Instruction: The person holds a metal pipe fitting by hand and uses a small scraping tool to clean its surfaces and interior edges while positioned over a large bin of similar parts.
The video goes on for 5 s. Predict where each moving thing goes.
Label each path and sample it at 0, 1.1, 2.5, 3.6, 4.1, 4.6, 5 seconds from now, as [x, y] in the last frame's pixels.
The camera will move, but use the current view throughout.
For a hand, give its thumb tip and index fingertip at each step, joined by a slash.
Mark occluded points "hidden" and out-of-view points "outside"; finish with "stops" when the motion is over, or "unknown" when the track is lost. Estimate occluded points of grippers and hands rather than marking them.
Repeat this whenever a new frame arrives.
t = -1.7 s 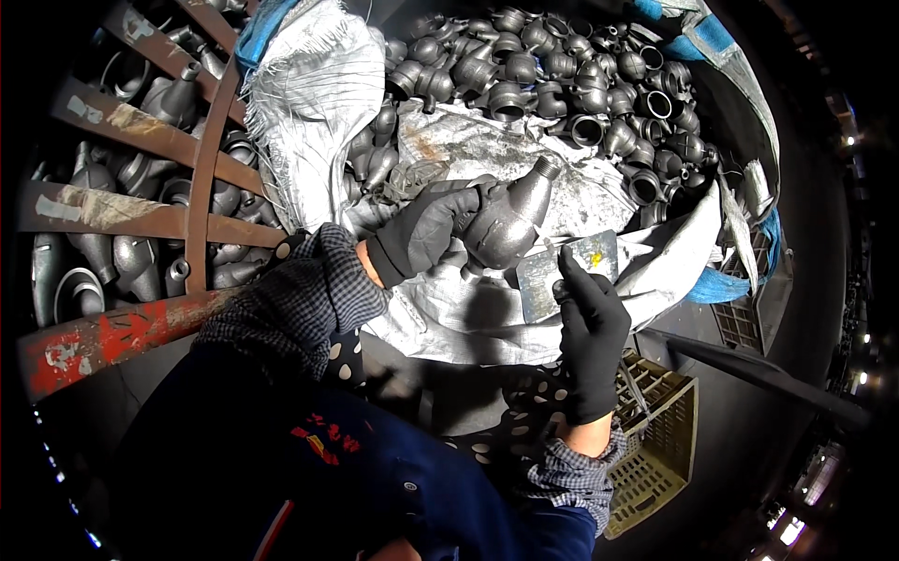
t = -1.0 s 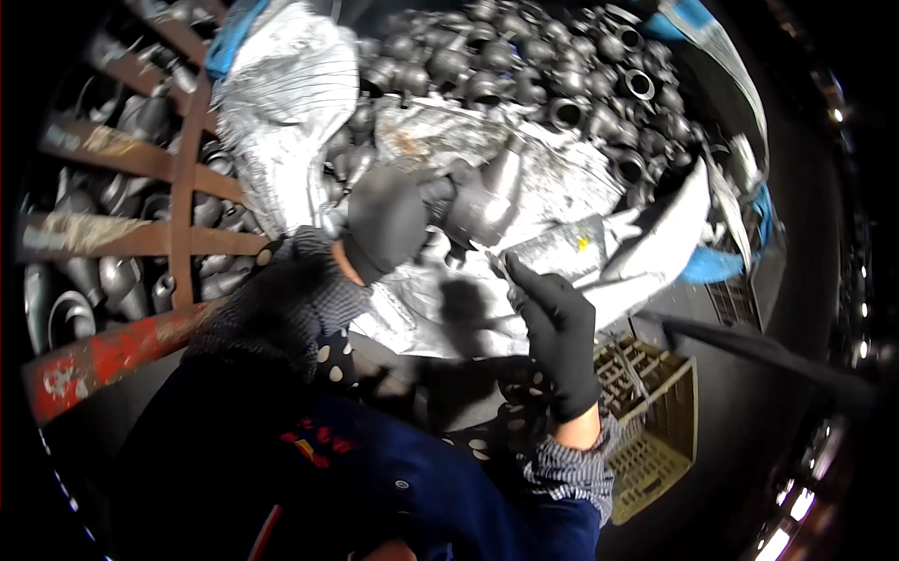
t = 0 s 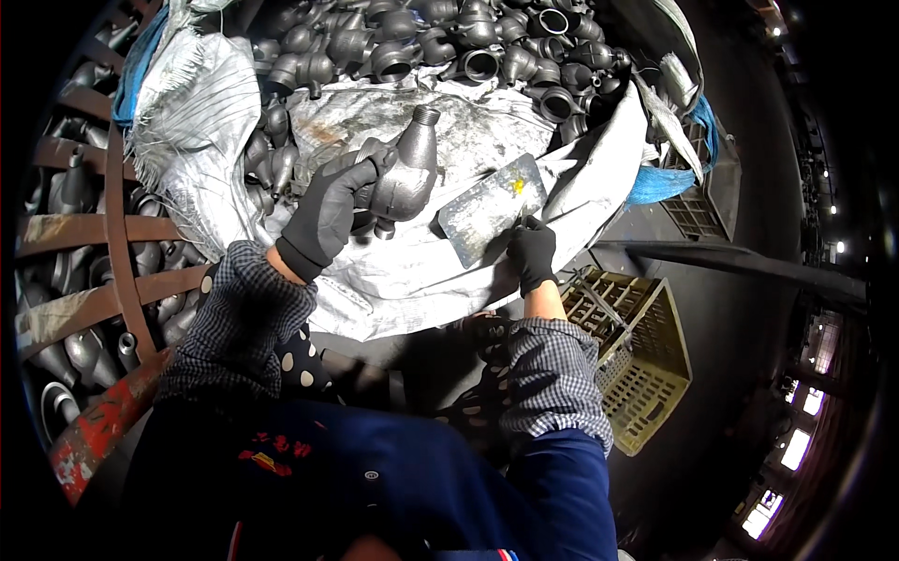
thin metal scraping tool: [524, 212] [519, 189] [511, 191] [461, 188] [448, 198] [429, 214] [443, 199]
left hand: [378, 159]/[389, 159] [359, 154]/[384, 148] [367, 157]/[390, 150] [371, 161]/[402, 154] [380, 169]/[405, 159] [376, 163]/[407, 165] [381, 164]/[401, 160]
right hand: [515, 229]/[511, 223] [534, 217]/[523, 196] [521, 205]/[511, 189] [496, 229]/[477, 189] [474, 235]/[463, 200] [468, 248]/[451, 211] [479, 240]/[459, 201]

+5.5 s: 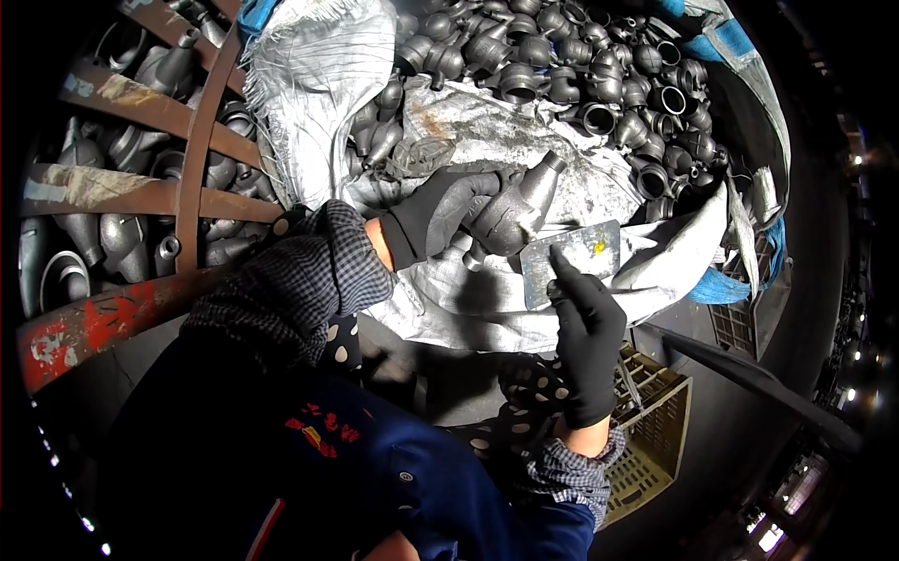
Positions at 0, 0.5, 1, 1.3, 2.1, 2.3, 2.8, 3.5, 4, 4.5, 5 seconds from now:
thin metal scraping tool: [541, 243] [528, 249] [540, 242] [545, 258] [555, 246] [542, 248] [555, 247] [540, 256] [554, 241] [560, 244] [545, 254]
left hand: [491, 181]/[520, 181] [492, 181]/[511, 199] [495, 184]/[516, 195] [494, 177]/[520, 177] [490, 182]/[516, 191] [491, 183]/[514, 192] [499, 186]/[520, 181] [505, 196]/[519, 189] [500, 191]/[518, 189] [511, 187]/[525, 196] [509, 193]/[523, 196]

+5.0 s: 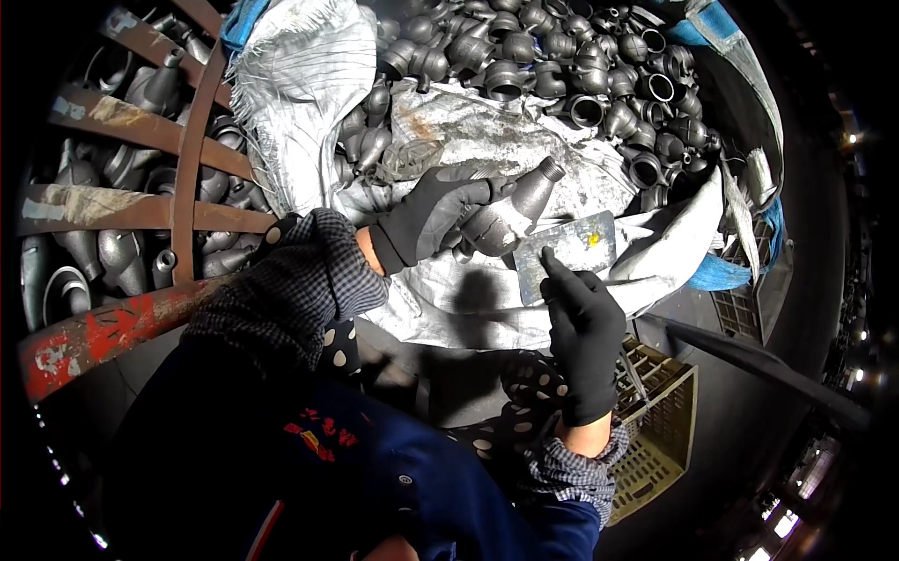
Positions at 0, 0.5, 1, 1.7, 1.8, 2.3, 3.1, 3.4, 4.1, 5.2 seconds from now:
gray metal pipe fitting with tapered spout: [507, 216] [504, 210] [509, 215] [511, 219] [511, 220] [517, 228] [511, 219] [509, 213] [511, 216] [501, 194]
thin metal scraping tool: [534, 247] [526, 250] [542, 248] [562, 237] [592, 243] [579, 216] [579, 213] [583, 213] [591, 214] [525, 235]
left hand: [493, 188]/[510, 191] [480, 179]/[507, 180] [488, 189]/[504, 189] [488, 185]/[506, 190] [486, 186]/[507, 191] [488, 199]/[515, 200] [487, 188]/[513, 195] [478, 192]/[500, 196] [489, 186]/[511, 194] [472, 171]/[496, 179]
right hand: [549, 293]/[549, 256] [549, 297]/[545, 258] [570, 299]/[560, 254] [568, 280]/[569, 251] [555, 264]/[579, 223] [534, 232]/[537, 210] [539, 210]/[531, 202] [503, 246]/[542, 196] [553, 213]/[543, 199] [522, 261]/[530, 223]

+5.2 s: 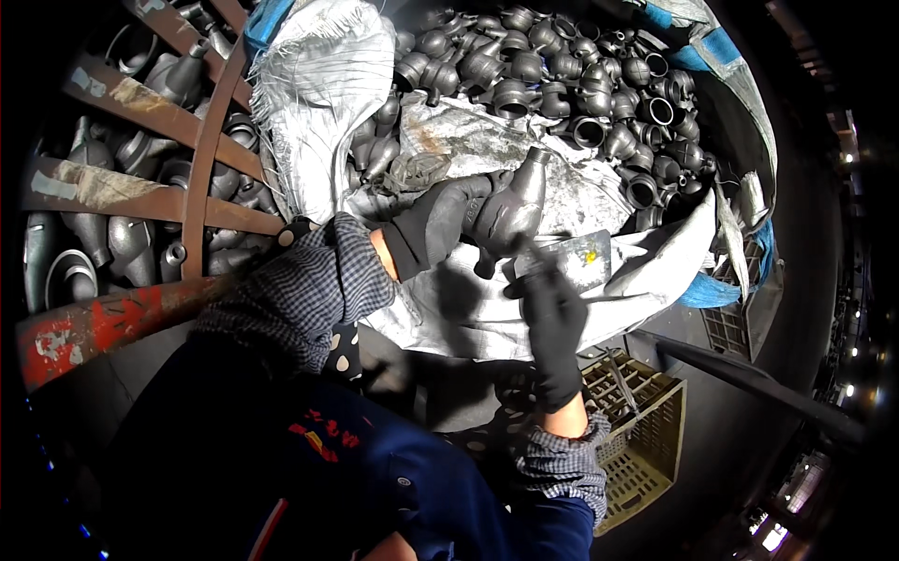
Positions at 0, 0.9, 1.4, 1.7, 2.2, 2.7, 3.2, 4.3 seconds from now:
gray metal pipe fitting with tapered spout: [510, 212] [525, 241] [526, 239] [522, 234] [519, 215] [534, 241] [543, 252] [516, 274]
thin metal scraping tool: [531, 251] [588, 214] [598, 215] [601, 215] [607, 214] [612, 213] [622, 221] hidden
left hand: [485, 189]/[506, 197] [518, 217]/[522, 228] [513, 219]/[532, 225] [504, 211]/[525, 225] [499, 189]/[523, 203] [524, 243]/[525, 245] [523, 274]/[536, 259] [530, 286]/[540, 297]
right hand: [528, 275]/[536, 240] [565, 216]/[566, 203] [592, 218]/[611, 192] [583, 225]/[606, 183] [587, 224]/[600, 198] [586, 220]/[594, 197] [594, 225]/[595, 210] [577, 264]/[580, 239]

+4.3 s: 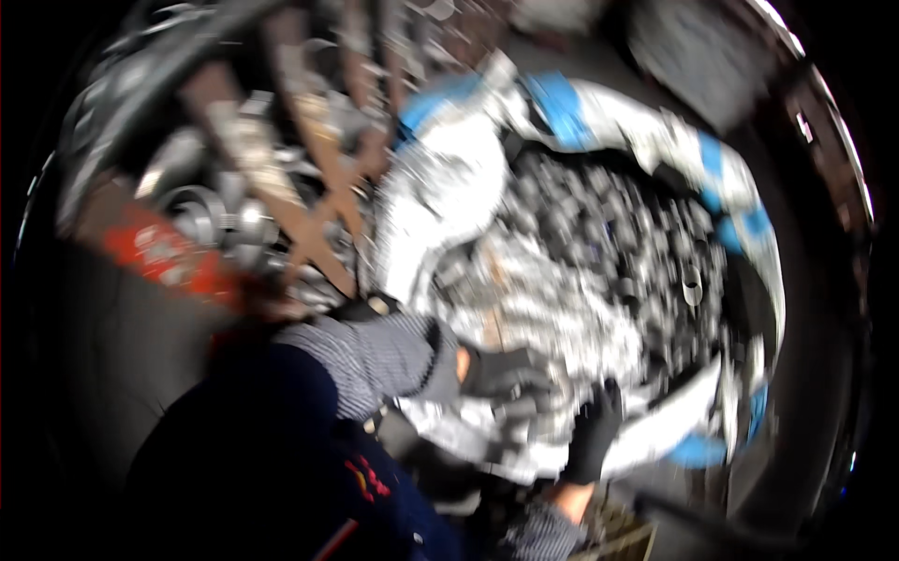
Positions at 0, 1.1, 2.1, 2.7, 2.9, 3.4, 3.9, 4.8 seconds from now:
gray metal pipe fitting with tapered spout: [545, 393] [652, 240] hidden hidden hidden hidden hidden hidden
thin metal scraping tool: hidden [571, 356] hidden [568, 373] [594, 385] [591, 395] [578, 392] [619, 380]
gray metal pipe fitting with wide collar: [558, 217] [558, 217] [558, 217] [558, 217] [558, 217] [558, 217] [561, 250] [564, 331]
left hand: [554, 403]/[557, 415] [701, 341]/[660, 278] unknown
right hand: [588, 400]/[596, 380] [560, 365]/[549, 366] [544, 372]/[539, 362] [559, 392]/[557, 369] [585, 405]/[582, 384] [583, 409]/[578, 391] [568, 409]/[560, 395] [572, 391]/[590, 366]

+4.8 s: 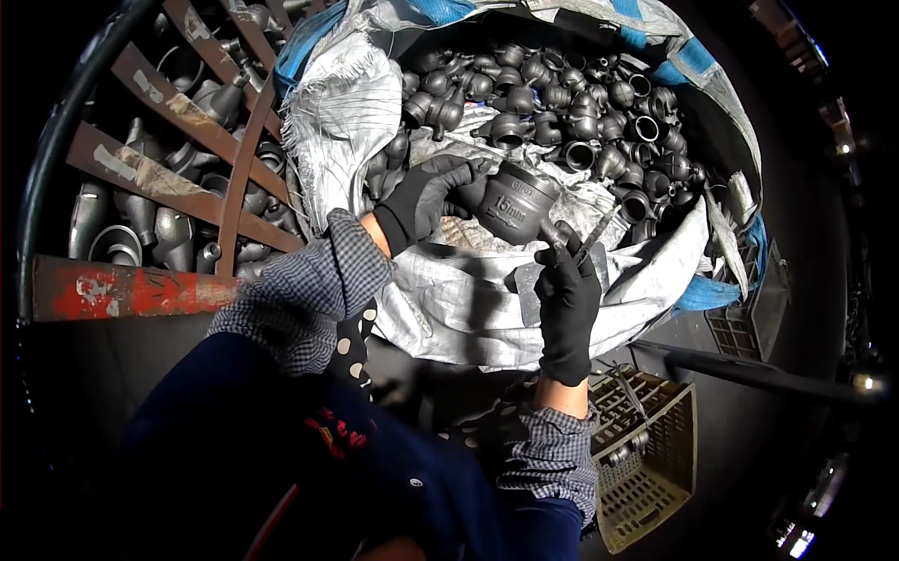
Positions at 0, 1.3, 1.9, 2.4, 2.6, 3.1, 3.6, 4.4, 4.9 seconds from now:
thin metal scraping tool: [591, 238] [603, 226] [599, 225] [595, 224] [569, 224] [592, 233] [549, 233] [539, 229] [534, 234]
gray metal pipe fitting with wide collar: [517, 205] [526, 228] [524, 243] [521, 221] [516, 218] [518, 247] [507, 218] [502, 220] [501, 223]
left hand: [466, 166]/[473, 164] [493, 181]/[494, 193] [514, 262]/[531, 193] [501, 222]/[520, 181] [497, 221]/[508, 186] [512, 242]/[524, 241] [497, 210]/[507, 214] [497, 221]/[501, 213] [499, 229]/[503, 218]
right hand: [545, 263]/[555, 232] [571, 236]/[569, 225] [573, 245]/[591, 217] [556, 248]/[566, 218] [540, 246]/[539, 233] [560, 250]/[562, 231] [546, 275]/[556, 237] [536, 278]/[545, 240] [537, 276]/[543, 240]

